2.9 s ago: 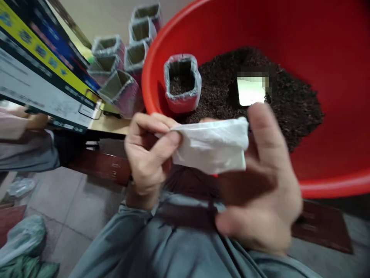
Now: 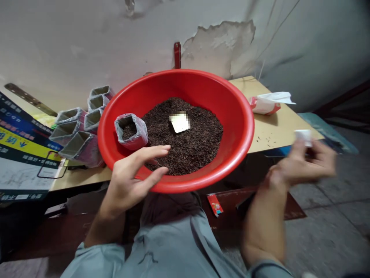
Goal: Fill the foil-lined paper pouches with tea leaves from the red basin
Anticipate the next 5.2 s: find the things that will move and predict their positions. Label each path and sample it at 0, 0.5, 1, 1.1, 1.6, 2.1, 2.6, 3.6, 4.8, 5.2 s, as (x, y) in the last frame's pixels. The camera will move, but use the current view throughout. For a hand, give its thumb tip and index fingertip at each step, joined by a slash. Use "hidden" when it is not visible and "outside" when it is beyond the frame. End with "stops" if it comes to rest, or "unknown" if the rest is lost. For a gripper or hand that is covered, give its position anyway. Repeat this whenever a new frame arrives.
left hand: (166, 171)/(169, 152) (104, 136)/(104, 132) (111, 139)/(112, 131) (112, 140)/(115, 133) (129, 133)/(133, 134) (124, 129)/(132, 130) (126, 121)/(131, 121) (133, 119)/(136, 122) (131, 121)/(135, 119) (131, 121)/(136, 119)

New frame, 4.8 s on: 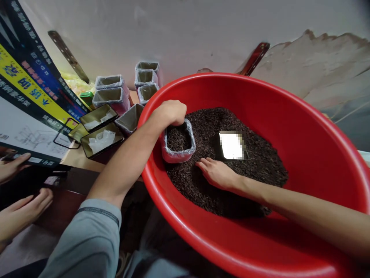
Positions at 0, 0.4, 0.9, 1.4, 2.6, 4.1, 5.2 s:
left hand: (178, 123)/(180, 119) (177, 122)/(180, 119) (177, 124)/(180, 122) (180, 98)/(177, 110) (173, 128)/(178, 116) (182, 114)/(182, 111) (179, 138)/(177, 125)
right hand: (201, 170)/(200, 169) (196, 174)/(199, 167) (200, 152)/(202, 157) (194, 86)/(190, 106) (201, 180)/(203, 178) (201, 106)/(187, 115) (192, 177)/(193, 172)

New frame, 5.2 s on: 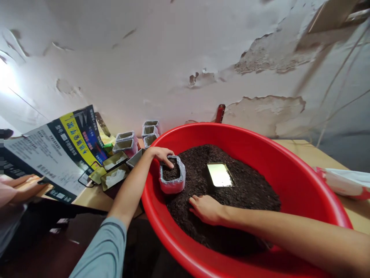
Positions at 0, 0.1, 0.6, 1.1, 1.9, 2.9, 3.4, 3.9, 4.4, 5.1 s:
left hand: (173, 172)/(173, 162) (174, 171)/(172, 162) (174, 163)/(173, 161) (169, 169)/(171, 160) (173, 168)/(179, 149) (174, 170)/(176, 148) (176, 160)/(174, 149) (174, 159)/(174, 153) (174, 167)/(181, 157) (172, 174)/(178, 149)
right hand: (190, 210)/(191, 206) (190, 206)/(192, 204) (188, 215)/(192, 210) (179, 157)/(181, 164) (184, 166)/(181, 167) (190, 205)/(191, 199) (185, 174)/(189, 183) (157, 169)/(161, 172) (181, 166)/(181, 159) (188, 209)/(192, 208)

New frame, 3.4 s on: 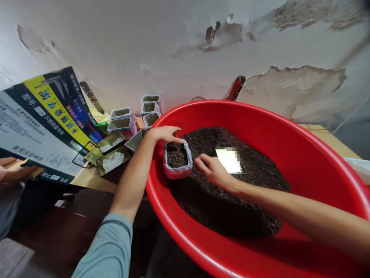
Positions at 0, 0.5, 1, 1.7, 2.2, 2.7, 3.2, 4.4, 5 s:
left hand: (183, 143)/(180, 130) (180, 142)/(180, 135) (181, 150)/(187, 139) (178, 158)/(184, 130) (183, 157)/(189, 129) (177, 125)/(175, 117) (173, 124)/(174, 127) (177, 150)/(183, 133) (167, 133)/(175, 130)
right hand: (194, 160)/(198, 169) (162, 154)/(166, 157) (192, 151)/(190, 143) (194, 192)/(197, 191) (193, 183)/(197, 186) (190, 121)/(191, 134) (174, 122)/(176, 129) (196, 182)/(203, 190) (176, 123)/(176, 131)

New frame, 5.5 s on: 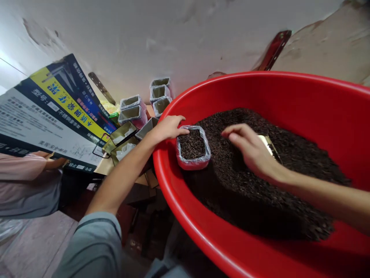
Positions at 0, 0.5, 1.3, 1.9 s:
left hand: (188, 129)/(187, 116) (197, 164)/(192, 138) (202, 167)/(194, 134) (186, 169)/(188, 131)
right hand: (228, 133)/(220, 135) (210, 184)/(210, 172) (214, 145)/(222, 156) (208, 98)/(203, 118)

